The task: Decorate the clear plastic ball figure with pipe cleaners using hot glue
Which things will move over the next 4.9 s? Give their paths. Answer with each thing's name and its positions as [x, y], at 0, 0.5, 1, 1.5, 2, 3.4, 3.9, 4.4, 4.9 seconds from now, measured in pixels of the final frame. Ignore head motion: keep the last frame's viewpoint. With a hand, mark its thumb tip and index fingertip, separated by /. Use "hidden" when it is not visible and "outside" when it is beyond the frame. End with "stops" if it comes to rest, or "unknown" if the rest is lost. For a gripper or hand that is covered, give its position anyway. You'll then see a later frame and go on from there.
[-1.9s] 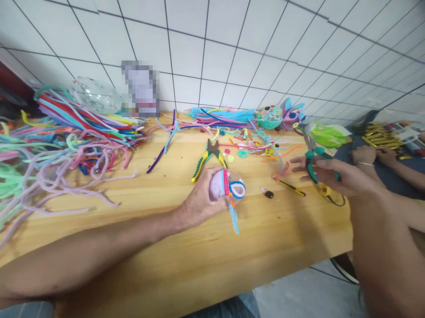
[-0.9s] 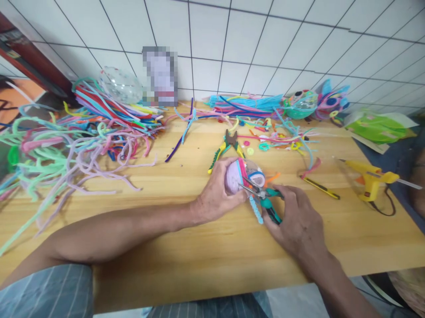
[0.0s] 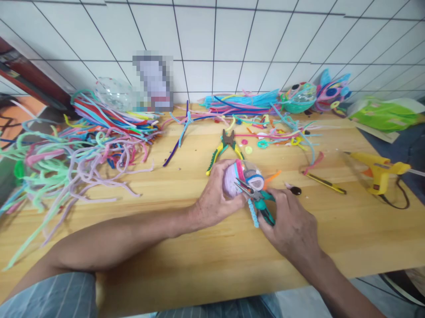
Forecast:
green-handled needle-nose pliers: [257, 197] [258, 199] [289, 192] [296, 143] stops
left hand: [247, 196]/[237, 163] [248, 197]/[237, 163] [250, 197]/[237, 164] [249, 196]/[239, 163] [248, 193]/[237, 163] [245, 190]/[241, 165] [246, 193]/[244, 166] stops
right hand: [262, 205]/[266, 192] [262, 205]/[264, 198] [276, 196]/[280, 189] [294, 146]/[309, 141] [253, 195]/[247, 193] [248, 198]/[244, 195] [251, 197]/[245, 196] [247, 199]/[243, 197] [247, 200]/[242, 196]

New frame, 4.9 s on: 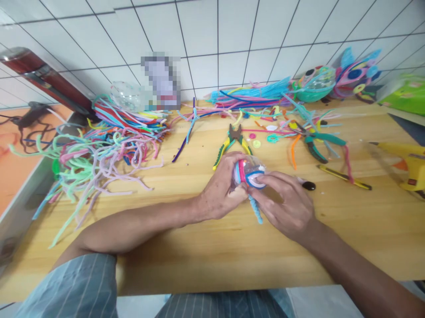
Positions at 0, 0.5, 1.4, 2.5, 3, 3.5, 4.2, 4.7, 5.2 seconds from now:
clear plastic ball figure with pipe cleaners: [247, 175] [247, 176] [248, 175] [248, 177] [251, 178] [251, 178] [253, 181] stops
yellow hot glue gun: [409, 159] [409, 159] [409, 159] [409, 159] [409, 159] [424, 153] [314, 217] [311, 223] [306, 221]
left hand: [250, 187]/[250, 161] [250, 188]/[251, 161] [250, 189]/[252, 162] [253, 193]/[252, 159] [251, 192]/[251, 159] [253, 192]/[252, 160] [260, 201]/[255, 161] stops

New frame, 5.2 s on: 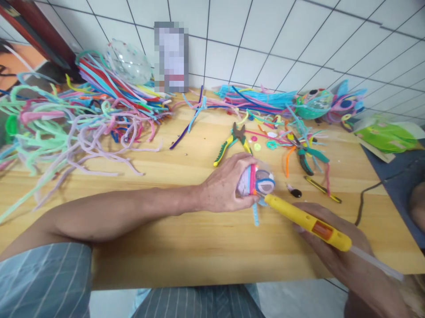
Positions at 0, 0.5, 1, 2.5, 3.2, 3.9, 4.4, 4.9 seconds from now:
yellow hot glue gun: [311, 224] [311, 223] [310, 227] [309, 227] [325, 229] [393, 179] [379, 182] [379, 182]
right hand: [299, 223]/[292, 212] [299, 223]/[293, 215] [300, 224]/[295, 219] [297, 226]/[293, 221] [302, 223]/[299, 217] [377, 175]/[369, 178] [354, 197]/[359, 195] [301, 160]/[311, 149]

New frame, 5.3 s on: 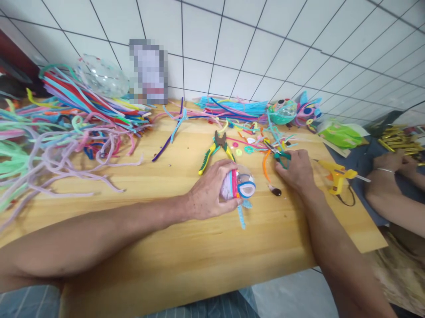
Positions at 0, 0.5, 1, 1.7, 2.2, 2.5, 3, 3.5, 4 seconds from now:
green-handled needle-nose pliers: [279, 155] [305, 160] [274, 216] [269, 214] stops
right hand: [279, 162]/[283, 153] [307, 166]/[292, 160] [279, 225]/[272, 202] [274, 222]/[265, 201] [273, 222]/[264, 202] [273, 222]/[266, 204] stops

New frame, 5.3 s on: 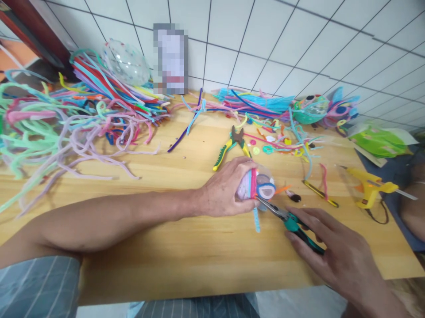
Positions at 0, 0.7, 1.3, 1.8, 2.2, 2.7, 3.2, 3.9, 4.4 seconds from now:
clear plastic ball figure with pipe cleaners: [256, 185] [256, 184] [256, 184] [256, 181] [256, 177] [250, 174] stops
green-handled needle-nose pliers: [292, 222] [291, 222] [320, 166] [314, 159] stops
left hand: [257, 205]/[262, 168] [257, 204]/[262, 168] [256, 202]/[262, 168] [256, 196]/[260, 166] [253, 166]/[250, 156] [243, 153]/[258, 159] [239, 154]/[256, 161] [239, 158]/[256, 166] [240, 157]/[255, 164]
right hand: [294, 230]/[286, 210] [292, 230]/[285, 211] [314, 170]/[317, 166] [306, 160]/[315, 150] [284, 176]/[281, 153] [285, 187]/[295, 158] [263, 200]/[297, 166] [259, 193]/[265, 180] [258, 193]/[268, 185]

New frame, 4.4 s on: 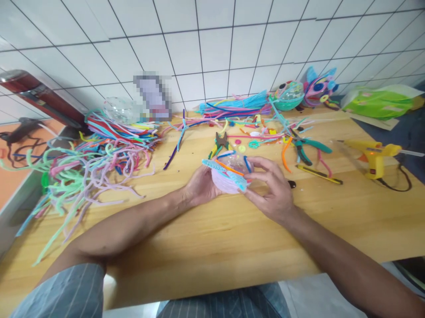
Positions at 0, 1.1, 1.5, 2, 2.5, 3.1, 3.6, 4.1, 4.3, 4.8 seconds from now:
clear plastic ball figure with pipe cleaners: [230, 174] [235, 178] [235, 180] [235, 182] [235, 181] [239, 178] [240, 179] [258, 163] [260, 160] [262, 154]
left hand: [221, 159]/[238, 162] [220, 162]/[228, 161] [224, 162]/[231, 161] [222, 162]/[231, 164] [219, 157]/[228, 162] [225, 169]/[224, 172] [219, 162]/[214, 166] [208, 144]/[206, 152] [210, 145]/[210, 160] [269, 202]/[247, 149]
right hand: [241, 187]/[244, 177] [235, 196]/[244, 160] [234, 198]/[241, 162] [233, 199]/[238, 164] [235, 199]/[240, 164] [244, 189]/[241, 167] [244, 189]/[242, 166] [253, 179]/[270, 141] [260, 171]/[263, 149] [270, 165]/[259, 146]

